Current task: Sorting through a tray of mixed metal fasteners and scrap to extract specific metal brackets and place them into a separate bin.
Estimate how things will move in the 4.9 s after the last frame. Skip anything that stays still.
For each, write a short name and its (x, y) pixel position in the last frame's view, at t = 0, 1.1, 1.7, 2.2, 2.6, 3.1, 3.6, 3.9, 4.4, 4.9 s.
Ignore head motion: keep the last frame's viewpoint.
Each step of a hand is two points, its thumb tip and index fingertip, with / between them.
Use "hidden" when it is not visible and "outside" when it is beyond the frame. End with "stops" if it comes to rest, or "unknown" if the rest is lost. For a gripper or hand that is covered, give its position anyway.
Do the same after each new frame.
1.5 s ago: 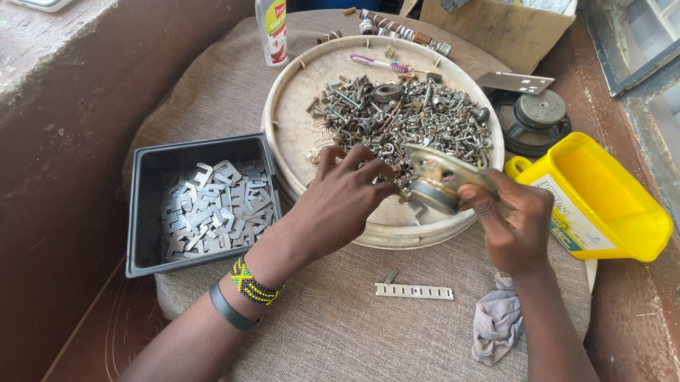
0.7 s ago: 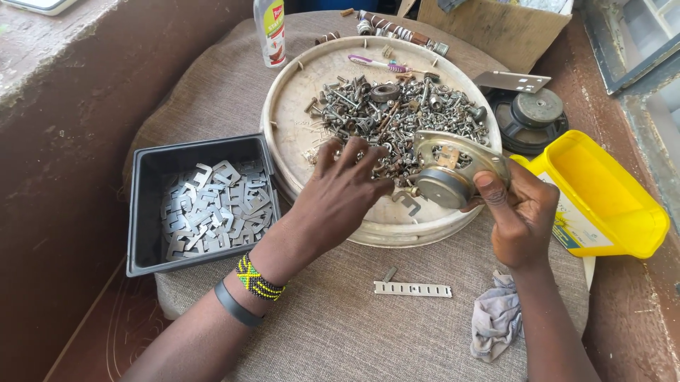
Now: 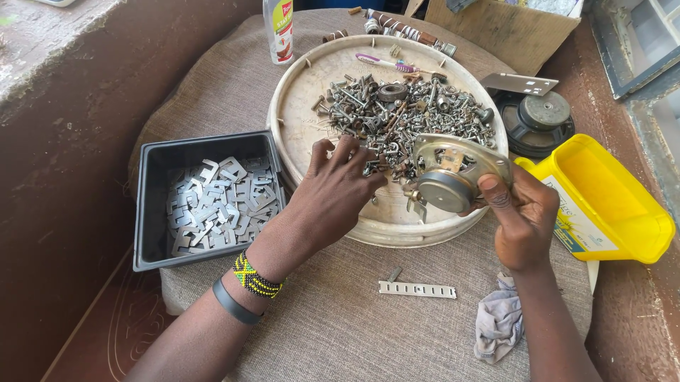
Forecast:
brass-framed speaker with magnet: (457, 173) (439, 184) (480, 162) (464, 171) (439, 175) (435, 178) (404, 201) (442, 180) (476, 148) (477, 146)
flat E-shaped metal bracket: (415, 205) (397, 205) (401, 216) (401, 216) (401, 216) (401, 216) (376, 205) (393, 194) (435, 173) (423, 177)
left hand: (359, 193)/(379, 184) (358, 175)/(374, 167) (355, 176)/(379, 170) (359, 200)/(402, 196) (355, 202)/(386, 201) (355, 203)/(404, 209) (340, 180)/(357, 195) (341, 175)/(372, 176) (418, 170)/(417, 166) (412, 182)/(406, 183)
right hand: (494, 173)/(475, 174) (473, 185)/(463, 194) (529, 167)/(510, 155) (500, 177)/(486, 170) (459, 188)/(455, 175) (456, 194)/(442, 177) (432, 208)/(419, 203) (480, 193)/(468, 178) (515, 161)/(489, 143) (515, 158)/(503, 139)

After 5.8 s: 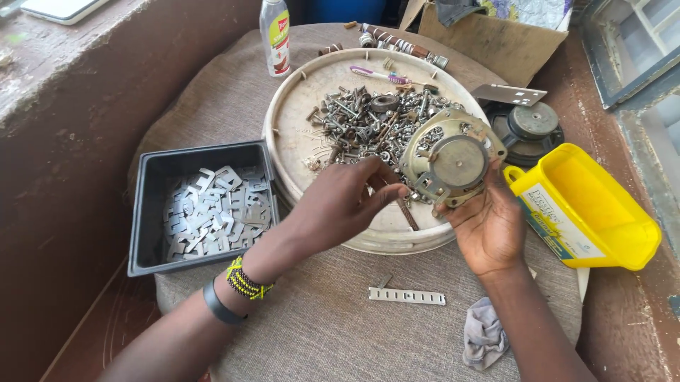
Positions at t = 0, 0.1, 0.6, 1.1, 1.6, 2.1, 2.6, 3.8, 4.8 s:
brass-framed speaker with magnet: (453, 158) (448, 159) (454, 158) (462, 155) (458, 159) (479, 154) (498, 149) (479, 154) (484, 152)
flat E-shaped metal bracket: (429, 188) (427, 188) (423, 215) (220, 158) hidden hidden hidden hidden hidden
left hand: (403, 188)/(393, 183) (412, 195)/(402, 183) (406, 215)/(407, 226) (198, 156)/(215, 152) (413, 169)/(416, 145) (419, 163)/(415, 161) (373, 174)/(386, 168) (372, 206)/(381, 173) (398, 178)/(368, 145)
right hand: (498, 161)/(476, 154) (493, 162)/(475, 155) (500, 158)/(474, 151) (504, 166)/(484, 150) (500, 166)/(476, 151) (525, 164)/(505, 148) (540, 160)/(524, 147) (513, 163)/(504, 148) (517, 162)/(508, 150)

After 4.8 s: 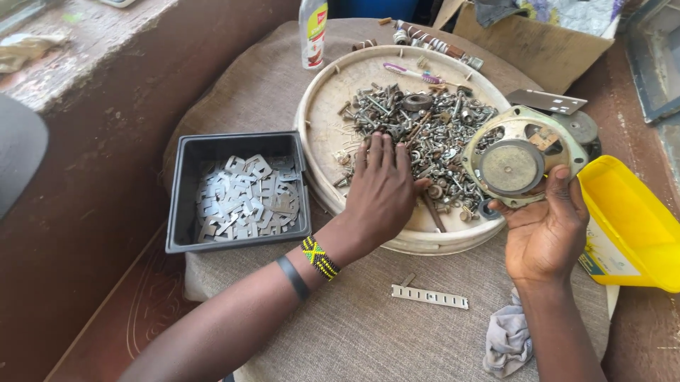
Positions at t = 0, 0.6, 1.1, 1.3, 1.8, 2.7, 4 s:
left hand: (430, 178)/(400, 143) (448, 195)/(429, 163) (388, 160)/(419, 134) (391, 176)/(401, 141) (367, 153)/(375, 167) (368, 160)/(361, 172) (372, 183)/(416, 178)

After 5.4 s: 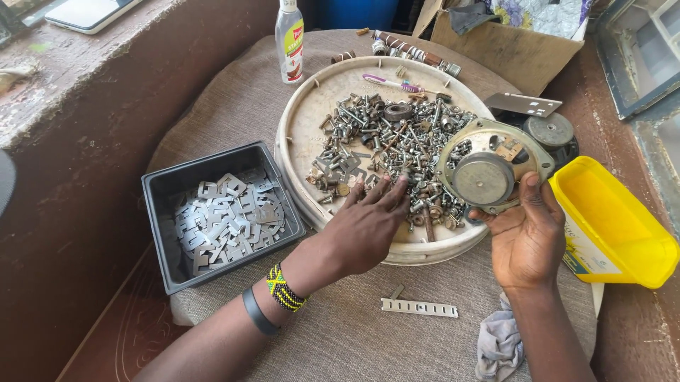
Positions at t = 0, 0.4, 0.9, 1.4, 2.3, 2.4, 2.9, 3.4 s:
brass-framed speaker with magnet: (494, 167) (498, 166) (496, 166) (490, 168) (471, 175) (474, 175) (468, 177) (466, 179)
left hand: (383, 226)/(412, 196) (366, 204)/(368, 184) (302, 174)/(309, 180) (313, 184)/(349, 183) (350, 214)/(396, 198) (355, 217)/(401, 203) (343, 189)/(374, 156) (343, 183)/(371, 162)
right hand: (528, 177)/(523, 163) (532, 178)/(526, 161) (531, 177)/(525, 162) (524, 181)/(512, 178) (503, 192)/(494, 170) (506, 192)/(497, 166) (503, 190)/(490, 167) (502, 192)/(491, 165)

